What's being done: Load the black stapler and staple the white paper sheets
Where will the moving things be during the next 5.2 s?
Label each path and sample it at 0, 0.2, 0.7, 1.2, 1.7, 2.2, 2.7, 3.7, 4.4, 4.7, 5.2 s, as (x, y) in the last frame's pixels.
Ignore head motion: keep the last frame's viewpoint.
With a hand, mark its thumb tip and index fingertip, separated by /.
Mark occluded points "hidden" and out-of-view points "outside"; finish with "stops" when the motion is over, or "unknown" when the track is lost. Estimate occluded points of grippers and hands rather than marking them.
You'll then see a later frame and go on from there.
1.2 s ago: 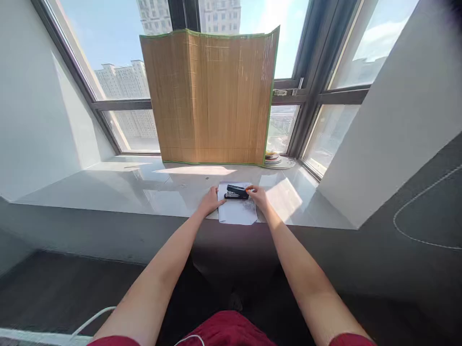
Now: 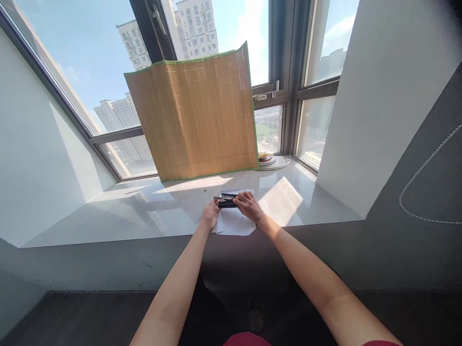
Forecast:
black stapler: (229, 200) (229, 200) (236, 192) (234, 199) stops
left hand: (212, 200)/(216, 199) (214, 199)/(217, 199) (216, 199)/(220, 200) (232, 204)/(229, 212) (234, 206)/(230, 216) (233, 206)/(232, 213) (234, 205)/(230, 213) (220, 194)/(221, 201) (208, 203)/(212, 204) (211, 203)/(219, 198) (222, 203)/(225, 202)
right hand: (237, 201)/(234, 203) (239, 200)/(234, 202) (242, 195)/(241, 193) (240, 201)/(241, 199) (231, 210)/(231, 208) (232, 208)/(232, 210) (257, 196)/(256, 197) (260, 193)/(259, 194) (255, 187)/(253, 188) (238, 201)/(236, 194) (240, 203)/(238, 197)

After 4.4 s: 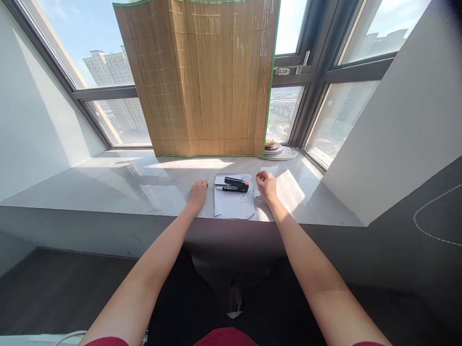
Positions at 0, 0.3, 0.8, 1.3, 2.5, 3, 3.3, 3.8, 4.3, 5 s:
black stapler: (235, 185) (233, 185) (232, 188) (233, 189) (234, 189) (236, 188) (239, 188) (233, 193) (240, 194) (263, 196)
white paper sheets: (235, 198) (235, 198) (235, 198) (235, 198) (235, 198) (235, 198) (235, 198) (235, 198) (244, 202) (267, 201)
left hand: (203, 187)/(208, 188) (208, 187)/(216, 183) (219, 189)/(223, 188) (218, 190)/(221, 189) (218, 189)/(221, 189) (219, 190)/(221, 189) (219, 191)/(222, 190) (222, 195)/(226, 188) (212, 193)/(221, 192) (214, 192)/(221, 193)
right hand: (257, 178)/(254, 178) (236, 190)/(235, 182) (238, 192)/(236, 185) (238, 193)/(236, 185) (239, 192)/(237, 185) (241, 191)/(239, 184) (245, 188)/(242, 182) (237, 195)/(236, 188) (245, 197)/(243, 189) (265, 182)/(264, 176)

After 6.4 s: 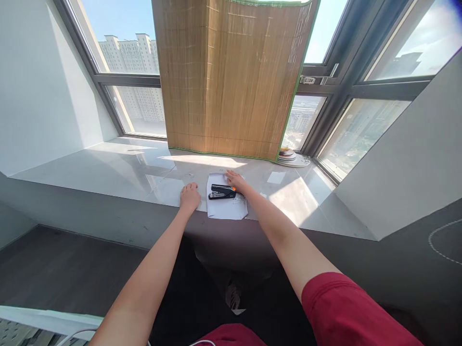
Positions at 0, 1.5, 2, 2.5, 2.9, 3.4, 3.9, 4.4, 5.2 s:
black stapler: (222, 191) (247, 193) stops
white paper sheets: (226, 197) (252, 198) stops
left hand: (195, 192)/(198, 188) (233, 194)/(238, 190) stops
right hand: (228, 179)/(224, 175) (258, 183)/(257, 182) (265, 188)/(262, 183) (264, 189)/(260, 184) (263, 190)/(259, 184) (263, 190)/(258, 183) (262, 189)/(258, 188) stops

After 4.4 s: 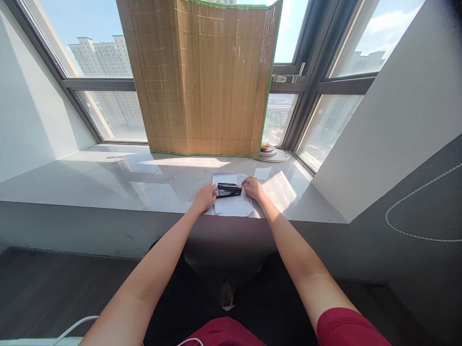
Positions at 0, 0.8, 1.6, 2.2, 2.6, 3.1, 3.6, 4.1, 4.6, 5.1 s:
right hand: (246, 186)/(242, 185) (247, 186)/(243, 186) (248, 187)/(241, 187) (249, 186)/(241, 186) (248, 185)/(244, 183) (245, 185)/(241, 181) (241, 190)/(241, 182) (241, 196)/(239, 183) (242, 187)/(242, 187) (243, 188)/(244, 183)

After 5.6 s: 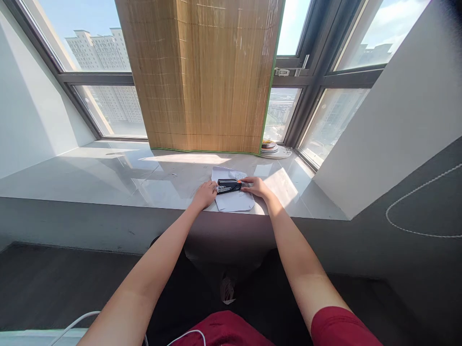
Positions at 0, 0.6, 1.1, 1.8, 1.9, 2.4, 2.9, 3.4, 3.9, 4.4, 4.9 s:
right hand: (241, 189)/(239, 182) (242, 185)/(240, 183) stops

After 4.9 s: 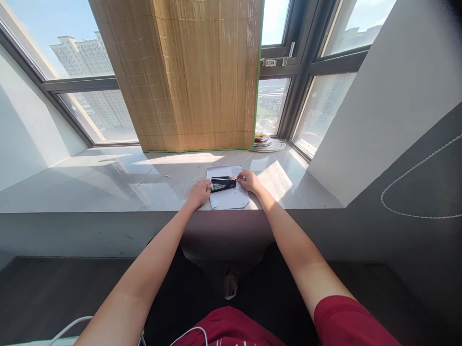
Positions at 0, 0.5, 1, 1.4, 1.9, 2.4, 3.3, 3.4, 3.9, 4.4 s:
left hand: (210, 187)/(213, 183) (210, 186)/(214, 182) (216, 193)/(214, 182) (217, 192)/(214, 183) (216, 194)/(211, 182) (183, 175)/(192, 173) (179, 182)/(191, 174) stops
right hand: (239, 180)/(237, 180) (241, 178)/(240, 177) (230, 180)/(233, 180) (229, 184)/(233, 180) (229, 181)/(236, 182) (224, 187)/(224, 182) (221, 179)/(223, 176) (225, 180)/(230, 176) (194, 189)/(192, 187) (188, 191)/(183, 186)

